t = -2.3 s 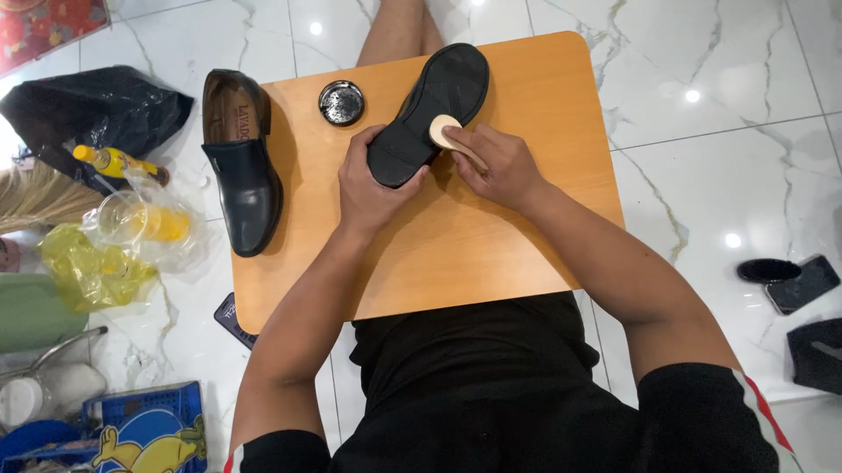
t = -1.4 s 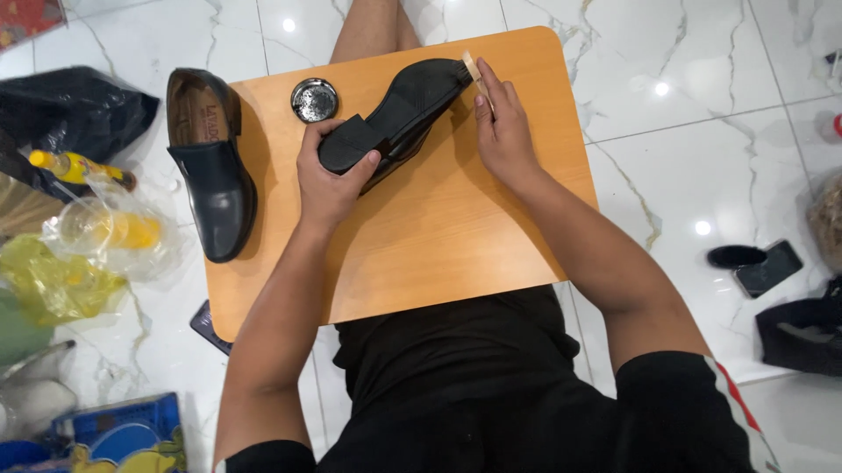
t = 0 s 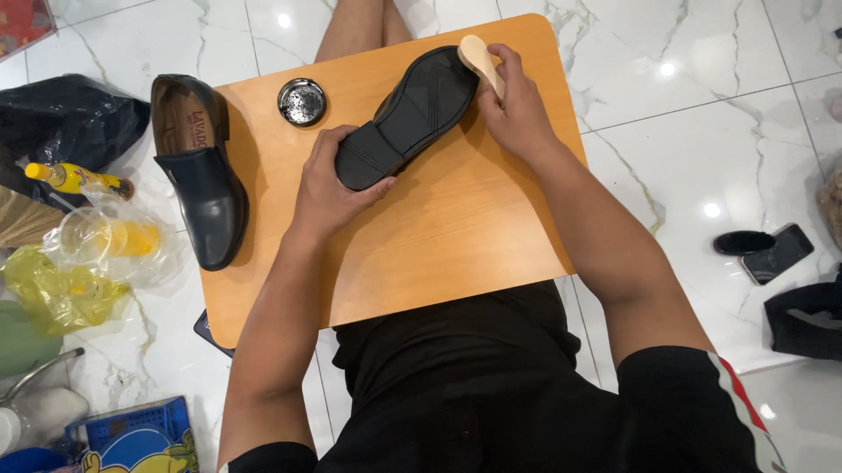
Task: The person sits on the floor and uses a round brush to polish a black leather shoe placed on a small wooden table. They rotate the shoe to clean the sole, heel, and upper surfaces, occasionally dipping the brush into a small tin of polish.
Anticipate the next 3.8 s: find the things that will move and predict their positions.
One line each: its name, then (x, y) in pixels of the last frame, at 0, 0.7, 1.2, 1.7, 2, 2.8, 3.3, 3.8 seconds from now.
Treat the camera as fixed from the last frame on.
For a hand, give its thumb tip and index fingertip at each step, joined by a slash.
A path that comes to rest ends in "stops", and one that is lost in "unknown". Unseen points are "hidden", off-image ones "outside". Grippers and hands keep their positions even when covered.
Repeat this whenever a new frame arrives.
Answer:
round wooden brush: (480, 62) (497, 88) (481, 101) (484, 99) (485, 92) (478, 106) (501, 43) (467, 76)
right hand: (487, 88)/(490, 50) (473, 95)/(475, 76) (457, 109)/(456, 83) (457, 109)/(457, 89) (456, 105)/(468, 93) (451, 125)/(456, 106) (489, 68)/(485, 60) (485, 70)/(483, 59)

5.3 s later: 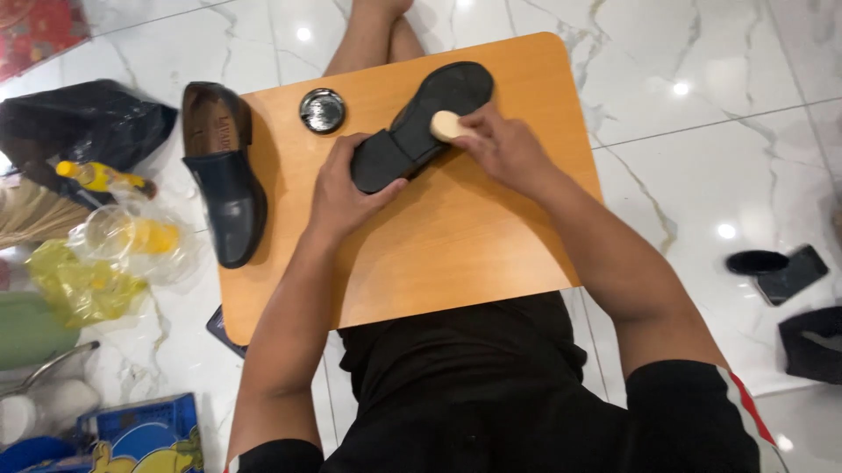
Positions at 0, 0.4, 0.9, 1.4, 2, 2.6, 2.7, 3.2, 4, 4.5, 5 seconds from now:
black leather shoe: (420, 127) (420, 129) (420, 132) (425, 131) (425, 140) (428, 129) (425, 128) (407, 126) (408, 139) stops
round wooden brush: (451, 127) (470, 120) (485, 98) (487, 80) (434, 113) (495, 65) (493, 65) (502, 69) (450, 90) (441, 106) (445, 97)
left hand: (400, 184)/(370, 139) (404, 189)/(373, 141) (407, 189)/(374, 140) (413, 192)/(382, 143) (412, 194)/(384, 142) (408, 188)/(380, 142) (404, 184)/(374, 142) (379, 162)/(358, 142) (361, 154)/(362, 149) (354, 149)/(364, 151) (357, 156)/(362, 152)
right hand: (459, 144)/(467, 125) (469, 134)/(481, 115) (484, 109)/(493, 94) (487, 92)/(498, 81) (446, 129)/(446, 112) (502, 68)/(510, 74) (501, 69)/(508, 75) (507, 70)/(512, 75) (456, 115)/(461, 89) (451, 140)/(448, 108) (454, 128)/(449, 97)

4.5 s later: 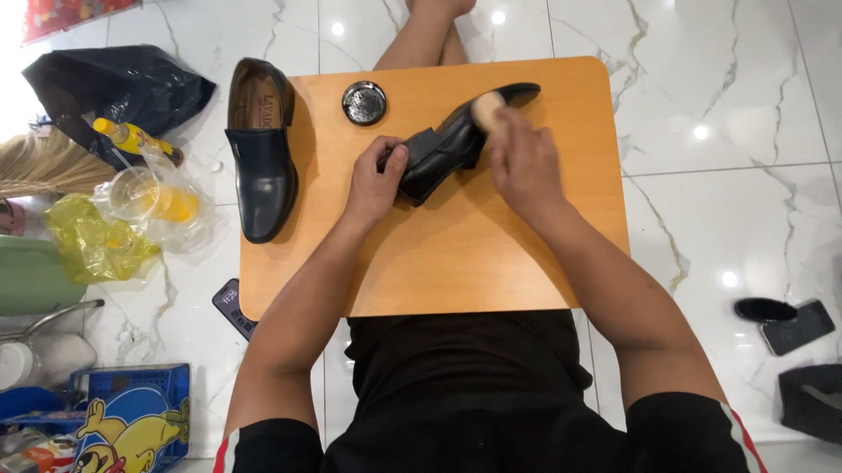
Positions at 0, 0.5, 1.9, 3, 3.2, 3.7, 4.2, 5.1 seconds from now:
round wooden brush: (491, 113) (497, 105) (419, 179) (451, 164) (504, 104) (543, 88) (550, 83) (537, 90)
left hand: (402, 144)/(407, 148) (404, 151)/(406, 149) (365, 154)/(399, 143) (414, 170)/(408, 152) (413, 167)/(409, 152) (394, 157)/(403, 155) (363, 134)/(404, 154) (416, 174)/(391, 125)
right hand: (496, 147)/(498, 116) (501, 136)/(502, 105) (433, 204)/(428, 178) (463, 185)/(457, 159) (517, 132)/(515, 103) (545, 106)/(550, 85) (551, 102)/(557, 80) (538, 107)/(540, 85)

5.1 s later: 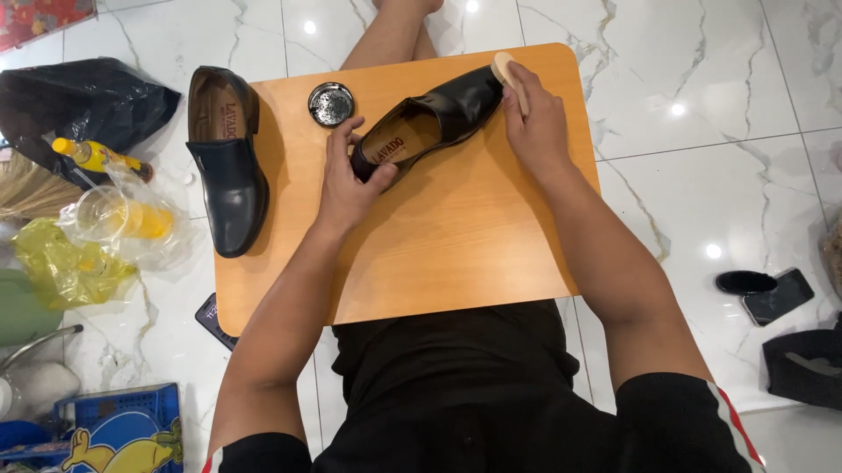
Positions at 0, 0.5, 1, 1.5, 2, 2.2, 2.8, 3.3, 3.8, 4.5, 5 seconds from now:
black leather shoe: (426, 124) (426, 114) (414, 119) (411, 123) (410, 121) (409, 120) (416, 118) (410, 117) (403, 117) (409, 116) (414, 124)
round wooden brush: (508, 74) (513, 65) (510, 64) (505, 68) (502, 69) (500, 69) (421, 164) (497, 69) (426, 149) (487, 86) (428, 159)
left hand: (390, 167)/(360, 119) (389, 151)/(367, 128) (353, 137)/(362, 146) (354, 138)/(362, 145) (354, 136)/(361, 145) (355, 137)/(362, 143) (361, 131)/(361, 150) (355, 130)/(360, 148) (354, 130)/(354, 147) (359, 131)/(361, 148) (360, 132)/(359, 153)
right hand: (509, 92)/(510, 68) (508, 88)/(524, 51) (509, 91)/(519, 51) (508, 94)/(515, 57) (504, 96)/(511, 58) (503, 96)/(509, 59) (442, 182)/(419, 154) (503, 100)/(507, 59) (447, 170)/(426, 141) (480, 108)/(495, 106) (441, 176)/(448, 157)

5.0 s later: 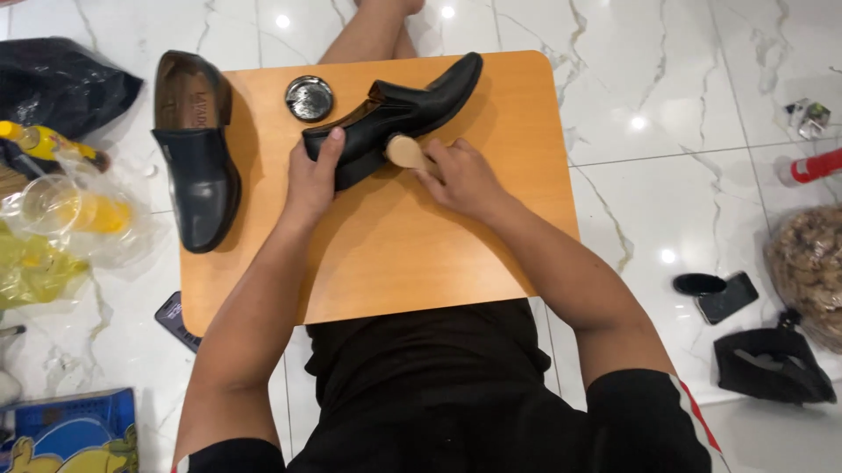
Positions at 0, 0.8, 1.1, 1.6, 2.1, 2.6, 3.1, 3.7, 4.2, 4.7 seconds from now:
black leather shoe: (395, 118) (396, 109) (415, 105) (411, 114) (405, 112) (409, 114) (408, 102) stops
round wooden brush: (408, 154) (425, 135) (421, 143) (409, 153) (401, 165) (386, 185) (403, 157) (432, 121) stops
left hand: (340, 122)/(338, 144) (347, 119)/(346, 150) (362, 116)/(353, 134) (372, 124)/(335, 117) (356, 123)/(348, 133) (335, 122)/(354, 133) (323, 110)/(347, 129) (329, 107)/(348, 120) (398, 147)/(359, 115) (395, 143)/(363, 125)
right hand: (421, 172)/(428, 153) (431, 154)/(437, 138) (432, 166)/(437, 147) (422, 170)/(424, 153) (404, 177)/(404, 160) (396, 194)/(392, 176) (410, 174)/(408, 155) (437, 143)/(441, 128) (433, 143)/(431, 127) (437, 139)/(434, 127)

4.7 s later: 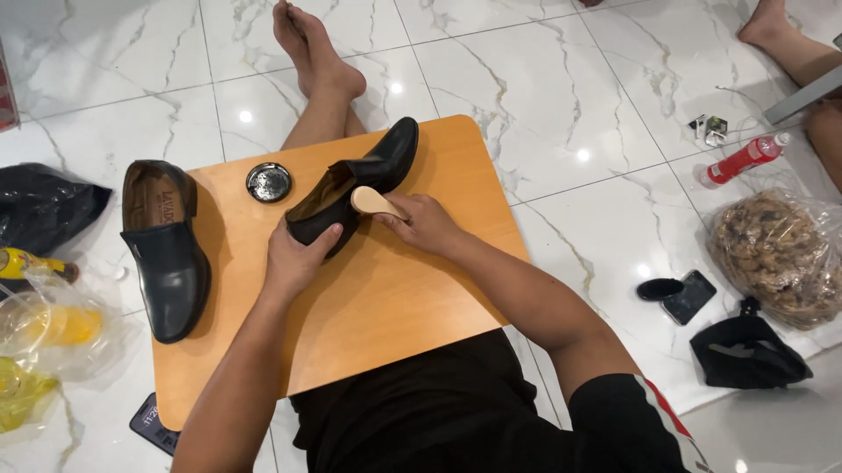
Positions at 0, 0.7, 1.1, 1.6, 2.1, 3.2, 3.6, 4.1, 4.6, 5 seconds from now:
black leather shoe: (350, 185) (352, 183) (354, 188) (352, 199) (333, 199) (359, 200) (374, 195) (375, 199) (375, 200) (368, 201)
round wooden brush: (374, 202) (376, 203) (375, 207) (382, 202) (367, 233) (391, 245) (400, 182) (401, 171) (399, 179) (395, 182)
left hand: (345, 225)/(316, 213) (349, 222)/(316, 210) (340, 225)/(297, 197) (345, 248)/(304, 204) (352, 243)/(301, 209) (349, 268)/(358, 237) (363, 269)/(377, 248) (373, 273)/(375, 254) (385, 287)/(367, 232) (373, 282)/(358, 229)
right hand: (382, 215)/(378, 206) (383, 218)/(382, 209) (384, 225)/(386, 218) (380, 219)/(380, 211) (363, 253)/(379, 234) (398, 221)/(412, 233) (419, 170)/(428, 188) (419, 160)/(432, 194) (415, 168)/(430, 200) (412, 170)/(427, 203)

